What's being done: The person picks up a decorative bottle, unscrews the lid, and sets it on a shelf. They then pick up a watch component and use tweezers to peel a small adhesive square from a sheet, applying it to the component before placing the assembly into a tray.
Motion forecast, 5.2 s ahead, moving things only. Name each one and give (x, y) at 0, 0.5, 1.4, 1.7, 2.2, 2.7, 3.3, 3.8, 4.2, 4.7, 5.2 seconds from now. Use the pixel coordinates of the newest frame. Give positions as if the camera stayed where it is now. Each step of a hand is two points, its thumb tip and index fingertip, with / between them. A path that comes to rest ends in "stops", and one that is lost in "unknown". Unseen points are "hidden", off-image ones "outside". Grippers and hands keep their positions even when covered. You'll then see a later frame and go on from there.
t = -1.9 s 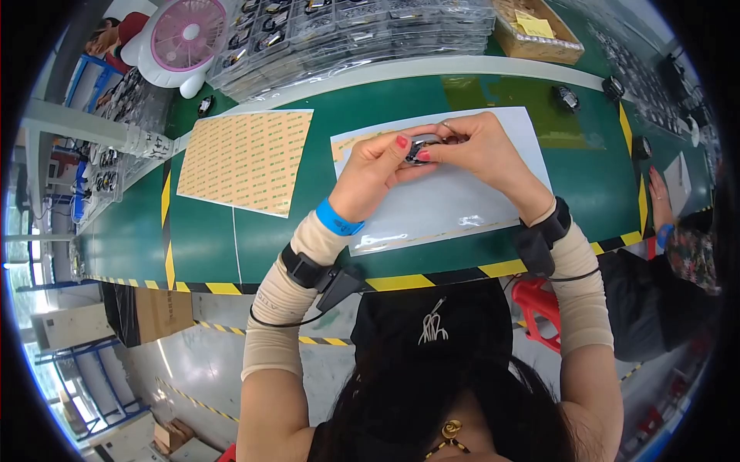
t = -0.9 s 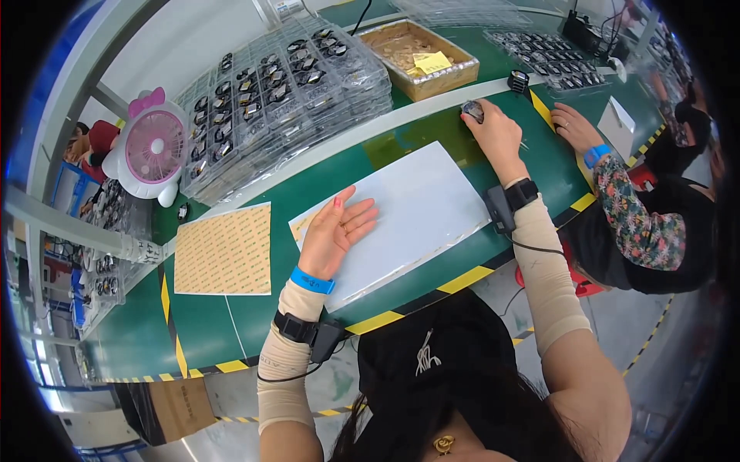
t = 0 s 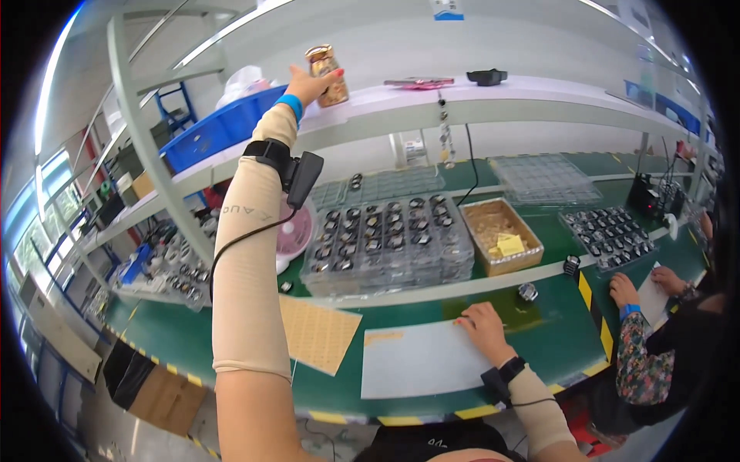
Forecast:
decorative gold bottle: (328, 81) (327, 74) (426, 358) (422, 365) (408, 355) (375, 302) (361, 289) (354, 291) (344, 289) (341, 285) (329, 281)
gold bottle lid: (319, 52) (313, 45) (435, 326) (493, 292) (527, 313) hidden hidden hidden hidden hidden hidden
left hand: (342, 72)/(304, 73) (342, 67)/(331, 72) (437, 381)/(447, 319) (412, 397)/(435, 332) (392, 329)/(400, 265) (300, 327)/(370, 231) (269, 317)/(352, 219) (266, 316)/(349, 211) (247, 317)/(338, 208) (244, 322)/(334, 200) (210, 357)/(326, 204)
right hand: (461, 320)/(467, 315) (471, 316)/(473, 314) (415, 337)/(414, 311) (532, 346)/(485, 280) (562, 320)/(534, 290) (549, 309)/(528, 294) (547, 307)/(526, 295) unknown

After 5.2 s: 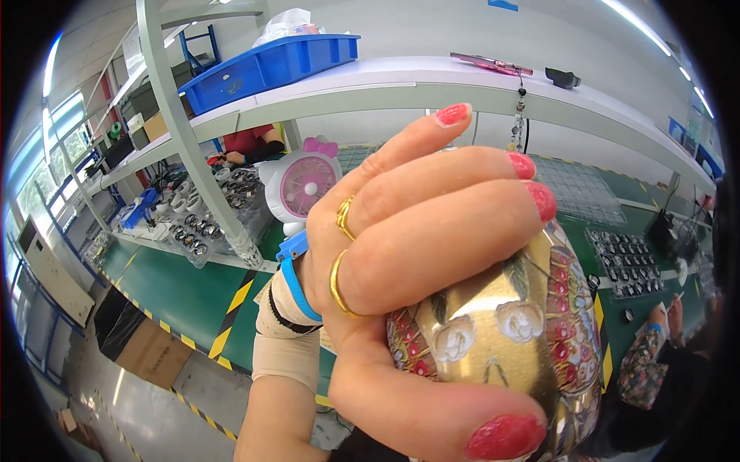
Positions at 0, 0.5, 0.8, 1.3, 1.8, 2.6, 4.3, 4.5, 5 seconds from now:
decorative gold bottle: (499, 340) (496, 363) (506, 347) (469, 343) (468, 327) (371, 30) (343, 46) stops
gold bottle lid: hidden hidden (573, 314) (499, 309) (496, 296) hidden (342, 7) (342, 7) hidden
pink smartphone: (491, 64) (491, 64) (491, 64) (491, 64) (491, 64) (491, 64) (461, 19) (456, 19) (452, 31)
left hand: outside/(524, 221) (460, 389)/(493, 236) (476, 365)/(507, 264) (470, 368)/(485, 297) (464, 359)/(476, 282) (375, 4)/outside (348, 145)/(328, 101) (351, 256)/(342, 217) (360, 330)/(357, 292)
right hand: (577, 328)/(558, 313) (572, 329)/(552, 311) (593, 338)/(570, 292) (487, 346)/(484, 283) (506, 327)/(494, 277) (520, 138)/(540, 101) (478, 44)/(496, 8) (476, 45)/(496, 7) (478, 46)/(494, 17)

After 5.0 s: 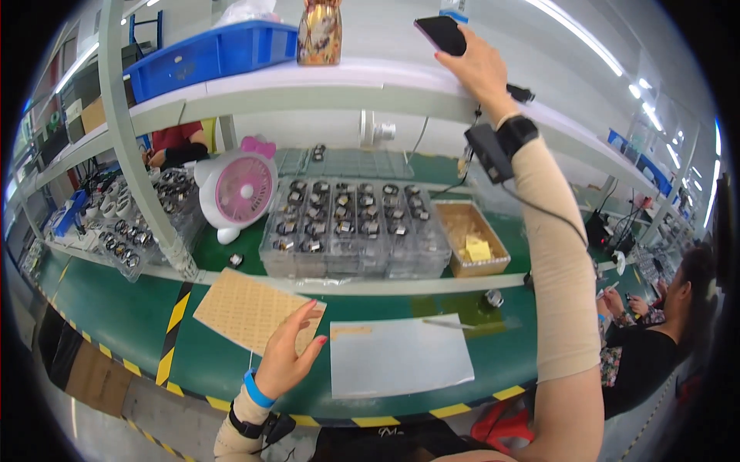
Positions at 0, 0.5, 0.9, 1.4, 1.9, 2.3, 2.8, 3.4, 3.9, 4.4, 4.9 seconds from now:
metal tweezers: (447, 323) (447, 323) (437, 318) (434, 314) (430, 308) (407, 320) (407, 316) (409, 323) (404, 329) (456, 270) hidden
round watch component: hidden (319, 242) (311, 234) (380, 323) (344, 312) (349, 319) (360, 319) (358, 320) (365, 330) stops
small tan adhesive square: hidden hidden hidden hidden (369, 323) (370, 325) (370, 318) (366, 327) (364, 334) (439, 258) hidden
left hand: (320, 339)/(314, 299) (296, 266)/(299, 260) (307, 236)/(296, 233) (378, 318)/(386, 318) (349, 308)/(357, 310) (349, 313)/(357, 315) (357, 312)/(368, 313) (360, 322)/(367, 312) (362, 319)/(375, 321) stops
right hand: (443, 51)/(464, 27) (450, 140)/(449, 136) (444, 319)/(445, 311) (396, 331)/(390, 320) (422, 297)/(414, 302) (404, 315)/(397, 316) (410, 309)/(402, 308) (404, 323)/(398, 316) (397, 330)/(390, 327) (474, 275)/(466, 268) (435, 287)/(430, 276)

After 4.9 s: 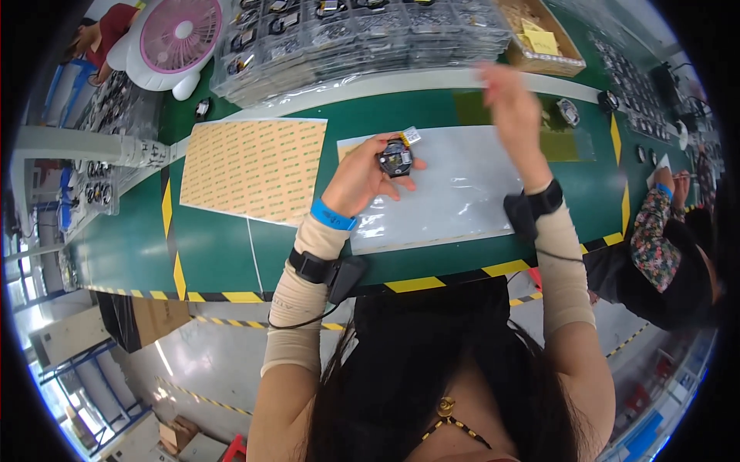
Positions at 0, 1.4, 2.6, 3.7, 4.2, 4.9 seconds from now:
round watch component: (394, 158) (387, 141) (397, 146) (573, 117) stops
small tan adhesive square: hidden hidden hidden (383, 146) (390, 132) (405, 173)
left hand: (380, 140)/(404, 139) (384, 144)/(388, 124) (369, 135)/(393, 123) (358, 191)/(363, 161) (356, 176)/(368, 150) (303, 54)/(299, 46)
right hand: (488, 92)/(480, 75) (401, 155)/(400, 132) (400, 163)/(410, 143) (430, 138)/(419, 139) (448, 122)/(434, 116) (453, 130)/(432, 126)

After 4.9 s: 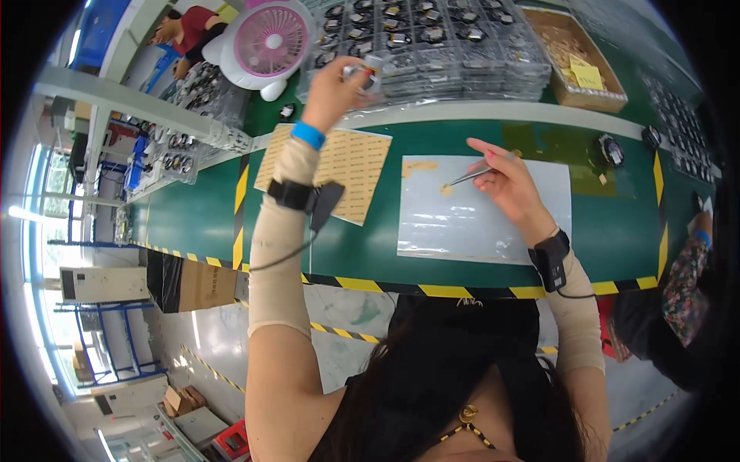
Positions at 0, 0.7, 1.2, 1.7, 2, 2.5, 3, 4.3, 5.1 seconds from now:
metal tweezers: (483, 171) (491, 154) (489, 161) (485, 182) (484, 181) (485, 174) (498, 167) (489, 169) (491, 165)
round watch component: (363, 79) (432, 164) (439, 167) (442, 164) (434, 162) (437, 166) (436, 165) (439, 172) (441, 175)
small tan adhesive square: (446, 188) (452, 162) (437, 169) hidden hidden hidden hidden (439, 174) hidden
left hand: (369, 77)/(366, 70) (435, 163)/(448, 156) (430, 158)/(453, 155) (441, 168)/(455, 159) (436, 165)/(447, 156) (439, 167)/(447, 159) (437, 164)/(447, 156) (430, 150)/(454, 162) (430, 149)/(456, 166)
right hand: (490, 153)/(474, 149) (499, 142)/(486, 144) (483, 153)/(474, 152) (474, 179)/(471, 171) (480, 177)/(472, 168) (481, 170)/(471, 163) (496, 161)/(486, 155) (479, 168)/(469, 168) (486, 160)/(474, 163)

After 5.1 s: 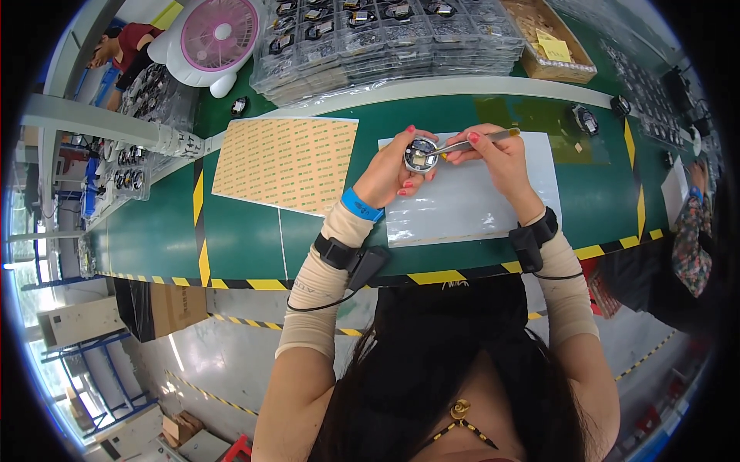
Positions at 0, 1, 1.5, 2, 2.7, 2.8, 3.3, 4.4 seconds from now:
metal tweezers: (476, 141) hidden hidden (448, 176) hidden hidden hidden hidden
round watch component: (421, 155) (420, 145) (426, 156) (414, 146) (419, 138) (425, 144) (434, 146) (427, 149)
left hand: (408, 128)/(436, 144) (408, 131)/(428, 122) (422, 147)/(430, 139) (410, 136)/(412, 129) (416, 137)/(419, 125) (418, 139)/(425, 127) (422, 146)/(437, 134) (410, 151)/(422, 135)
right hand: (471, 136)/(457, 140) (525, 77)/(515, 57) (444, 147)/(433, 127) (441, 155)/(433, 147) (435, 149)/(432, 137) (436, 144)/(437, 131) (439, 152)/(439, 143) (433, 162)/(441, 152)

